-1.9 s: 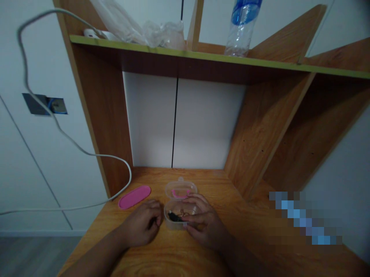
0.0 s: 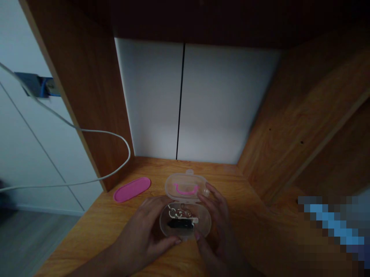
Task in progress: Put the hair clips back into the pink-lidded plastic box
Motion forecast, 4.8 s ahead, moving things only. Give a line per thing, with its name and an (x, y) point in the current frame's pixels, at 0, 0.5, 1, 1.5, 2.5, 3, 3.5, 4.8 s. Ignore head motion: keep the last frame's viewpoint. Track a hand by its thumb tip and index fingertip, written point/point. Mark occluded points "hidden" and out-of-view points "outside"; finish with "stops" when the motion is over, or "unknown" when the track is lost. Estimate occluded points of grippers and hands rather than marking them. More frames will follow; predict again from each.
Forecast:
clear plastic box with pink handle: (185, 213) (183, 216) (184, 214) (183, 219) (186, 220) (183, 208) (182, 203) (182, 199)
left hand: (178, 239)/(178, 202) (171, 236)/(177, 203) (166, 229)/(172, 197) (166, 232)/(177, 202) (164, 227)/(175, 200) (168, 228)/(167, 194) (169, 217)/(169, 197) (168, 218)/(166, 195)
right hand: (198, 228)/(199, 197) (209, 208)/(200, 192) (199, 214)/(193, 198) (202, 219)/(192, 208) (209, 222)/(199, 207) (206, 214)/(207, 201) (203, 212)/(198, 201) (202, 215)/(197, 196)

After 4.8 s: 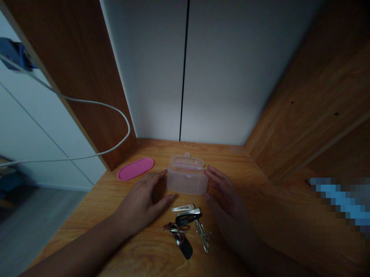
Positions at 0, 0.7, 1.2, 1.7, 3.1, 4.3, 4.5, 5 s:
black snap hair clip: (184, 245) (184, 245) (183, 245) (186, 240) (179, 198) (181, 205) (181, 206) (183, 212)
black snap hair clip: (187, 219) (187, 219) (188, 220) (199, 206) (201, 194) (191, 211) stops
left hand: (173, 196)/(170, 174) (175, 239)/(181, 227) (183, 252)/(187, 239) (181, 243)/(187, 240) (167, 202)/(181, 190) (183, 220)/(177, 191) (182, 220)/(178, 196) (185, 229)/(183, 203)
right hand: (208, 193)/(204, 175) (195, 228)/(187, 217) (195, 225)/(187, 221) (201, 208)/(196, 211) (204, 199)/(198, 196) (193, 222)/(194, 199) (191, 224)/(190, 199) (191, 224)/(190, 199)

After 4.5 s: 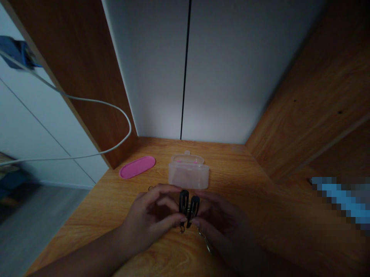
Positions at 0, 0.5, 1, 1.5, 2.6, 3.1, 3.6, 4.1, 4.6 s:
black snap hair clip: (184, 203) (185, 209) (184, 211) (187, 209) (189, 214) (190, 207) (178, 177) (171, 169) (181, 185)
black snap hair clip: (194, 209) (192, 208) (194, 210) (190, 209) (192, 210) (195, 207) (179, 177) (172, 167) (182, 185)
left hand: (184, 217)/(180, 193) (188, 225)/(185, 200) (189, 226)/(190, 198) (189, 228)/(195, 191) (188, 223)/(197, 221) (181, 208)/(190, 208) (168, 184)/(170, 185) (163, 179)/(165, 176) (167, 183)/(169, 181)
right hand: (194, 222)/(193, 197) (193, 221)/(193, 196) (194, 222)/(193, 202) (192, 217)/(189, 197) (192, 216)/(190, 203) (201, 208)/(198, 213) (204, 187)/(208, 165) (203, 195)/(205, 186) (203, 196)/(205, 189)

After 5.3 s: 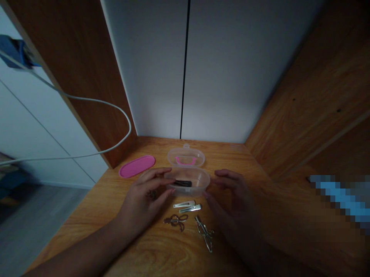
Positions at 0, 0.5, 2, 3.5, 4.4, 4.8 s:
silver alligator hair clip: (191, 209) (192, 208) (179, 202) (181, 206) (183, 205) (185, 204)
silver alligator hair clip: (184, 204) (184, 204) (184, 204) (204, 212) (220, 202) (209, 200)
left hand: (171, 188)/(176, 181) (178, 211)/(186, 210) (171, 207)/(172, 213) (181, 216)/(186, 201) (182, 227)/(185, 190) (184, 224)/(189, 192)
right hand: (209, 192)/(212, 184) (197, 216)/(192, 212) (197, 221)/(185, 204) (205, 215)/(204, 210) (205, 206)/(195, 213) (205, 210)/(193, 221)

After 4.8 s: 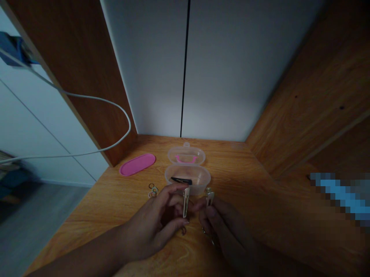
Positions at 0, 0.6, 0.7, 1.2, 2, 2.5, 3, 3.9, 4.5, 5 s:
silver alligator hair clip: (186, 202) (186, 200) (187, 203) (185, 200) (178, 192) (184, 198) (184, 206) (186, 224) (190, 227) (195, 212)
silver alligator hair clip: (210, 198) (201, 200) (201, 199) (200, 200) (207, 198) (199, 198) (196, 201) (193, 217) (196, 228) (198, 211)
left hand: (184, 221)/(190, 190) (185, 223)/(189, 187) (186, 227)/(191, 189) (181, 212)/(187, 189) (178, 201)/(177, 185) (184, 205)/(183, 212) (188, 215)/(187, 192) (191, 237)/(196, 227) (188, 229)/(196, 227) (186, 228)/(196, 212)
right hand: (206, 207)/(194, 218) (198, 209)/(201, 235) (198, 209)/(199, 234) (195, 210)/(194, 228) (196, 207)/(190, 219) (197, 208)/(195, 229) (196, 213)/(190, 231) (187, 233)/(191, 243) (189, 239)/(186, 221) (197, 213)/(191, 208)

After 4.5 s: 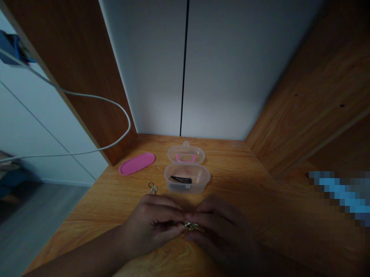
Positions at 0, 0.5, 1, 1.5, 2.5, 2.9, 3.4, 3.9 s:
silver alligator hair clip: (189, 225) (194, 211) (202, 186) (207, 179) (191, 179) stops
silver alligator hair clip: (195, 226) (198, 209) (203, 182) (208, 177) (192, 178) stops
rose-gold bow hair clip: (178, 224) (178, 224) (178, 224) (178, 224) (178, 224) (179, 222) (181, 228) (181, 201)
pale gold bow hair clip: (208, 233) (208, 233) (208, 233) (208, 233) (203, 217) (201, 211) (198, 195) (204, 192)
left hand: (187, 227)/(195, 225) (186, 226)/(195, 211) (174, 190)/(178, 172) (177, 193)/(179, 174) (171, 187)/(172, 169) (179, 224)/(173, 218) (187, 233)/(174, 238) (182, 206)/(169, 208)
right hand: (188, 237)/(186, 220) (196, 212)/(190, 206) (210, 183)/(208, 180) (211, 177)/(210, 174) (198, 212)/(200, 212) (201, 206)/(207, 213) (203, 200)/(202, 192) (202, 201)/(198, 199)

